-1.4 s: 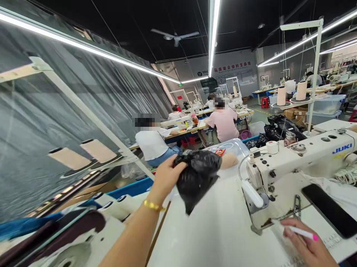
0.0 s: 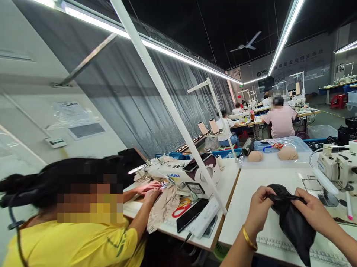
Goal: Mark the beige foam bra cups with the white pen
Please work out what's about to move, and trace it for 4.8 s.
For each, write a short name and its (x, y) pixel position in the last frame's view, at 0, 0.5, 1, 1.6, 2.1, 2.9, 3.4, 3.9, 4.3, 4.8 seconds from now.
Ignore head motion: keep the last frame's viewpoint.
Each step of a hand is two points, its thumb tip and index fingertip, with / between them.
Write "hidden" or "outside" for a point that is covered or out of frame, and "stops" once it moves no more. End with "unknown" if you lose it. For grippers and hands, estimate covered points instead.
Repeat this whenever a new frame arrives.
large black plastic bag: (294, 221) (288, 218) (305, 220) (283, 200) (282, 182) (277, 170) (273, 168) (268, 164) (271, 154) (304, 188)
small black plastic bundle: hidden (268, 194) (250, 175) (245, 170) stops
stack of beige foam bra cups: hidden hidden hidden hidden hidden hidden (289, 188) (286, 197) (280, 196) (280, 196)
single beige foam bra cup: hidden hidden hidden hidden hidden hidden hidden (268, 240) (277, 254) outside
left hand: (273, 197)/(273, 196) (273, 209)/(269, 183) (260, 189)/(252, 169) (287, 212)/(276, 184) (272, 174)/(277, 177) (265, 135)/(269, 137) (264, 123)/(269, 126) (253, 119)/(257, 122) (261, 122)/(264, 125) outside
right hand: (289, 199)/(298, 207) (287, 193)/(286, 196) (315, 198)/(314, 194) (296, 206)/(294, 202) (301, 205)/(297, 200) (305, 218)/(301, 214) (303, 216)/(300, 211) (294, 218)/(290, 204) (290, 198)/(295, 174) (307, 185)/(303, 182)

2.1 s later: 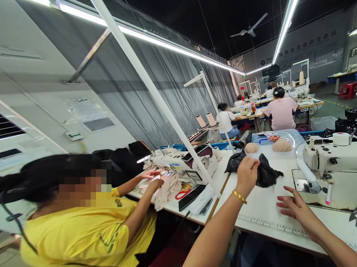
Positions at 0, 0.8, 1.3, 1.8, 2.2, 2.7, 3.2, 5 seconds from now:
large black plastic bag: (266, 173) (263, 162) (259, 160) (255, 157) (253, 149) (288, 178) hidden hidden
stack of beige foam bra cups: hidden hidden (278, 178) (273, 186) (268, 185) stops
single beige foam bra cup: hidden hidden hidden (251, 220) (254, 231) outside hidden hidden
left hand: (259, 165)/(263, 168) (252, 129)/(255, 131) (250, 117)/(254, 120) (240, 113)/(243, 116) (240, 118)/(245, 120) outside outside unknown
right hand: (283, 193)/(283, 189) (286, 204)/(285, 201) (285, 202)/(284, 198) (274, 203)/(275, 192) (271, 187)/(279, 166) (290, 175)/(288, 173) unknown

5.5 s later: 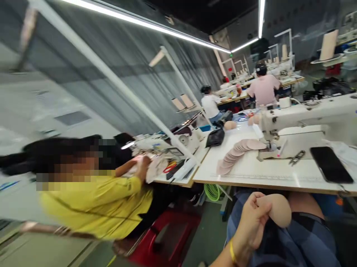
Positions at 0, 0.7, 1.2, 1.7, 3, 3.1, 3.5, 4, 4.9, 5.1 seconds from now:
white pen with pink end: (282, 149) (282, 149) (282, 149) (282, 149) (282, 149) (282, 149) (282, 149) (282, 149) (280, 164) (285, 198)
stack of beige foam bra cups: (239, 151) (239, 151) (236, 156) (234, 157) (245, 236) (246, 241) (249, 242) (253, 229) (240, 207) (248, 217)
single beige foam bra cup: (277, 209) (244, 167) hidden hidden hidden hidden hidden hidden hidden hidden
left hand: (273, 204)/(264, 199) (214, 185)/(213, 171) (219, 174)/(223, 169) (227, 164)/(231, 159) (240, 220)/(253, 215) (240, 231)/(250, 220) (243, 220)/(257, 210) (245, 204)/(266, 211) (229, 195)/(246, 197) (235, 199)/(252, 194)

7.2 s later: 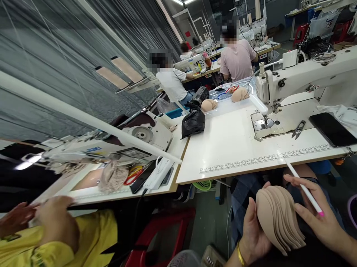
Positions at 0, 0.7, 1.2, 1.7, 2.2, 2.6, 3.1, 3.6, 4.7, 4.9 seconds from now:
white pen with pink end: (305, 189) (324, 190) (313, 190) (317, 194) (314, 195) (311, 193) (310, 195) (308, 196) (304, 198) (303, 200)
stack of beige foam bra cups: (278, 219) (272, 214) stops
left hand: (252, 197)/(270, 185) (249, 207)/(269, 194) (247, 208)/(264, 187) (253, 207)/(267, 185) (255, 208)/(267, 183) (255, 208)/(263, 182) (256, 207)/(264, 181) (256, 207)/(264, 182) (256, 207)/(267, 184) (256, 206)/(267, 183)
right hand: (294, 203)/(292, 180) (325, 187)/(315, 189) (305, 184)/(302, 200) (312, 190)/(308, 205) (309, 192)/(304, 204) (306, 190)/(304, 203) (309, 194)/(304, 204) (306, 195)/(302, 206) (304, 197)/(299, 209) (301, 200)/(298, 214)

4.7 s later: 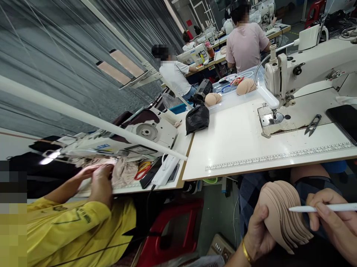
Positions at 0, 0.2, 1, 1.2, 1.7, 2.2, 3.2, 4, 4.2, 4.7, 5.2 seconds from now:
white pen with pink end: (324, 208) (323, 211) (326, 208) (322, 210) (321, 211) (318, 213) (311, 202) (302, 200) (317, 203) (321, 178) (320, 185)
stack of beige foam bra cups: (283, 214) (283, 214) (284, 214) (284, 213) (284, 214) (285, 214) (287, 208) (275, 198) (272, 201) (270, 212) (272, 213)
left hand: (265, 209)/(277, 184) (266, 209)/(276, 183) (267, 208)/(275, 182) (267, 207)/(278, 185) (268, 205)/(284, 189) (269, 206)/(283, 191) (297, 249)/(277, 181) (261, 207)/(275, 180) (260, 216)/(270, 181) (256, 228)/(267, 189) (259, 228)/(270, 192)
right hand: (320, 203)/(315, 216) (317, 205)/(313, 221) (321, 203)/(316, 216) (317, 204)/(311, 218) (319, 207)/(311, 219) (315, 210)/(308, 221) (296, 218)/(287, 185) (288, 213)/(287, 183) (301, 204)/(298, 184) (312, 177)/(305, 186) (311, 179)/(307, 195)

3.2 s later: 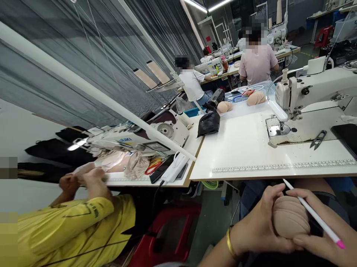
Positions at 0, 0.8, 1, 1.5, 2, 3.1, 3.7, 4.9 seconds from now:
white pen with pink end: (314, 214) (306, 212) (321, 216) (325, 190) (323, 197) (323, 206) (327, 199) (326, 206)
stack of beige foam bra cups: (290, 217) (278, 206) (275, 209) (273, 220) (274, 221) (272, 220) (271, 221) (275, 218)
left hand: (298, 259)/(282, 187) (264, 212)/(279, 189) (263, 221)/(274, 190) (258, 233)/(270, 197) (261, 233)/(273, 201) (260, 233)/(269, 200) (258, 235)/(268, 203) (265, 227)/(275, 199)
right hand: (299, 229)/(291, 195) (291, 223)/(291, 193) (305, 215)/(302, 195) (316, 188)/(309, 198) (314, 189)/(310, 206) (316, 203)/(304, 218) (318, 197)/(308, 209) (313, 204)/(305, 218)

